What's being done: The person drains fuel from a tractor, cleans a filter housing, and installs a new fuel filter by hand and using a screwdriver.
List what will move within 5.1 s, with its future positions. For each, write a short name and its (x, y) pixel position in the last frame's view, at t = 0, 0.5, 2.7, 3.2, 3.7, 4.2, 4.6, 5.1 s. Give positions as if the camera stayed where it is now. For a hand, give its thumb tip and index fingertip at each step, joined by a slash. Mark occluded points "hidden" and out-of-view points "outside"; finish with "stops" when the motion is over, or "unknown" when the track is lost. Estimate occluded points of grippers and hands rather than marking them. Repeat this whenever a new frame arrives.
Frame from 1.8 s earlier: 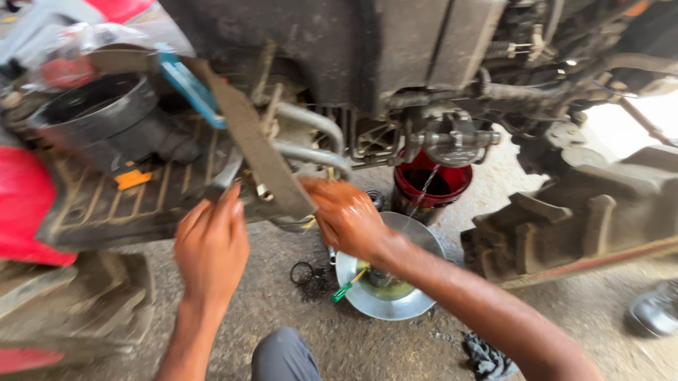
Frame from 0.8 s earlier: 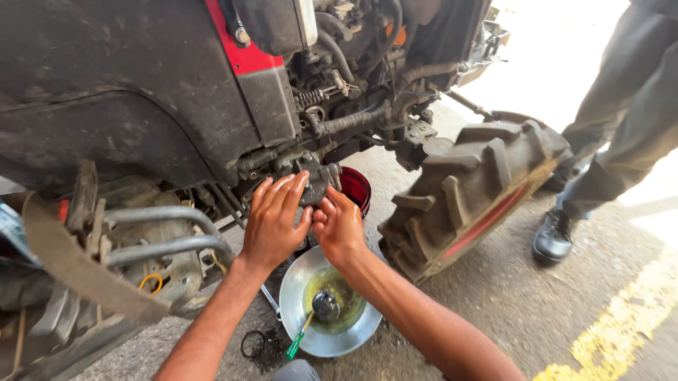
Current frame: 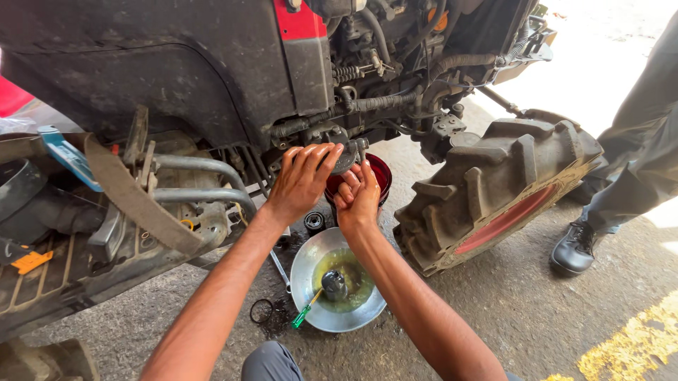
right hand: (366, 160)/(350, 164) (342, 225)/(343, 225) (348, 233)/(340, 229) (349, 229)/(343, 224) (360, 255)/(354, 248) (357, 252)/(354, 247) (354, 252)/(354, 246) (360, 250)/(351, 246)

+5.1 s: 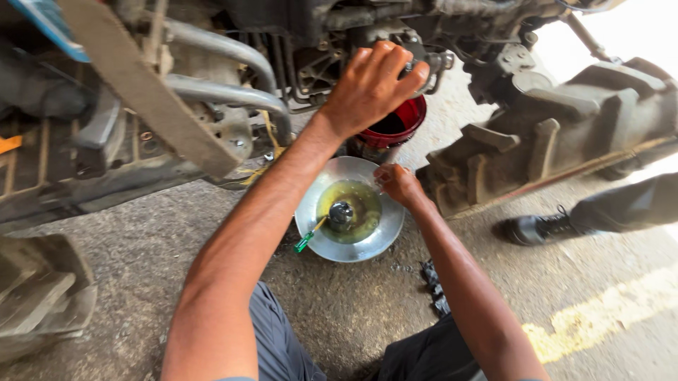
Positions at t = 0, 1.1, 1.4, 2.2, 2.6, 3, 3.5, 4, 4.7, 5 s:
left hand: (406, 70)/(415, 65) (409, 70)/(425, 58) (408, 68)/(423, 59) (411, 74)/(428, 66) (406, 76)/(427, 63) (404, 80)/(424, 61) (412, 71)/(431, 65) (412, 64)/(427, 57) (419, 61)/(432, 56) (420, 65)/(435, 58)
right hand: (385, 182)/(376, 176) (384, 187)/(376, 179) (383, 185)/(377, 178) (410, 136)/(420, 113) (419, 123)/(442, 96) (415, 122)/(443, 88) (410, 135)/(427, 107) (384, 153)/(387, 137) (381, 164)/(379, 155) (385, 168)/(383, 158)

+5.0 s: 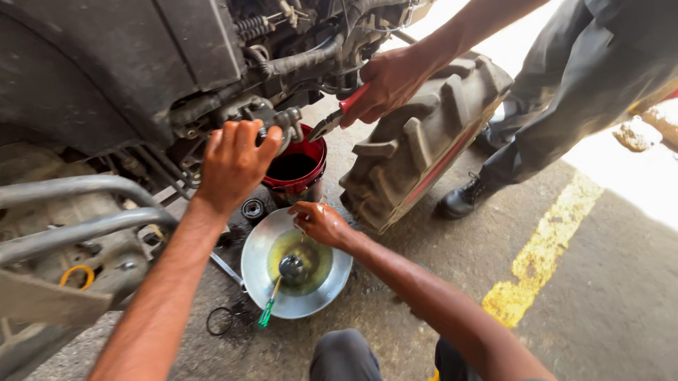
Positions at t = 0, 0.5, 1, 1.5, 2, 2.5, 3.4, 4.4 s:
left hand: (265, 136)/(272, 128) (260, 133)/(272, 121) (261, 141)/(278, 121) (262, 140)/(276, 116) (255, 133)/(268, 112) (264, 131)/(274, 115) stops
right hand: (298, 223)/(292, 215) (309, 205)/(302, 205) (291, 242)/(284, 245) (274, 254)/(268, 258) (265, 260)/(259, 263) (295, 230)/(288, 230) (299, 212)/(293, 209) (299, 216)/(292, 214)

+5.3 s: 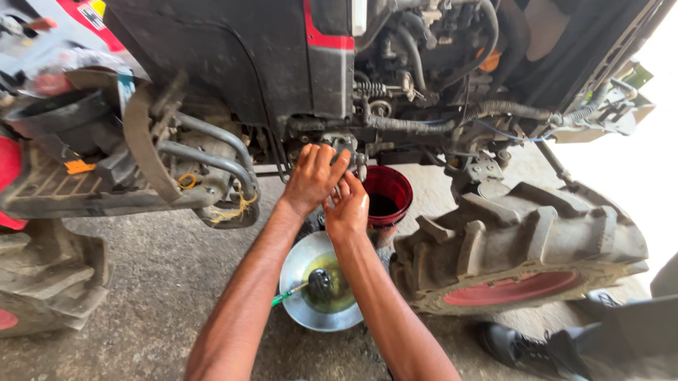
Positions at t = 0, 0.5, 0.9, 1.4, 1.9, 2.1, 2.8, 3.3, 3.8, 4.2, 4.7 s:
right hand: (350, 174)/(341, 168) (347, 172)/(339, 168) (346, 172)/(339, 169) (347, 173)/(336, 168) (348, 173)/(336, 165) (349, 175)/(337, 168) (347, 173)/(335, 166) (348, 172)/(336, 165) (323, 222)/(319, 221) (341, 241)/(337, 241) (341, 243)/(337, 242)

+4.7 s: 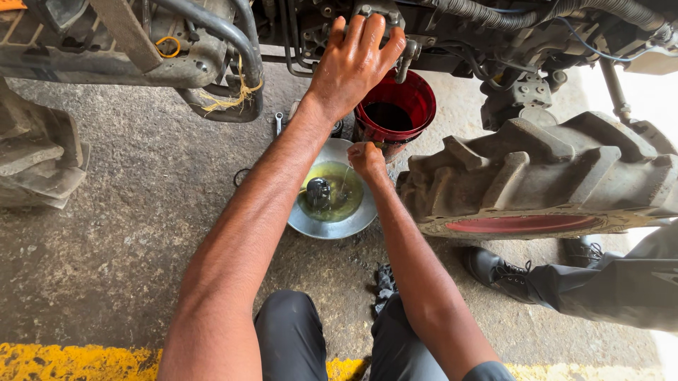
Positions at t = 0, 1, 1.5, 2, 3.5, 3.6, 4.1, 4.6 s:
right hand: (353, 154)/(348, 152) (356, 164)/(354, 158) (357, 162)/(354, 156) (368, 129)/(357, 118) (384, 69)/(368, 56) (386, 69)/(371, 54) (402, 71)/(377, 44) (402, 71)/(386, 53)

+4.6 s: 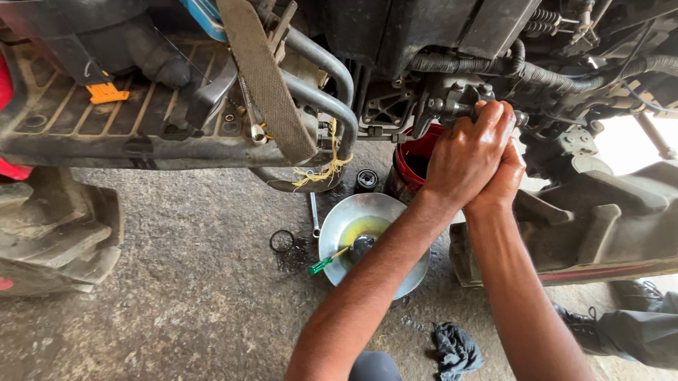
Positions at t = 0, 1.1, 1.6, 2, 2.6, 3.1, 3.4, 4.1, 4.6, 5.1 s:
left hand: (495, 122)/(491, 111) (493, 139)/(516, 113) (490, 140)/(512, 112) (495, 138)/(517, 111) (495, 139)/(516, 112) (493, 140)/(515, 112) (491, 140)/(513, 108) (477, 137)/(502, 104) (500, 139)/(511, 119) (496, 139)/(493, 135)
right hand: (506, 136)/(487, 120) (479, 134)/(471, 133) (487, 133)/(479, 130) (486, 133)/(477, 128) (487, 134)/(478, 124) (485, 134)/(474, 126) (483, 134)/(474, 127) (482, 134)/(471, 129) (488, 134)/(480, 127) (495, 131)/(486, 130)

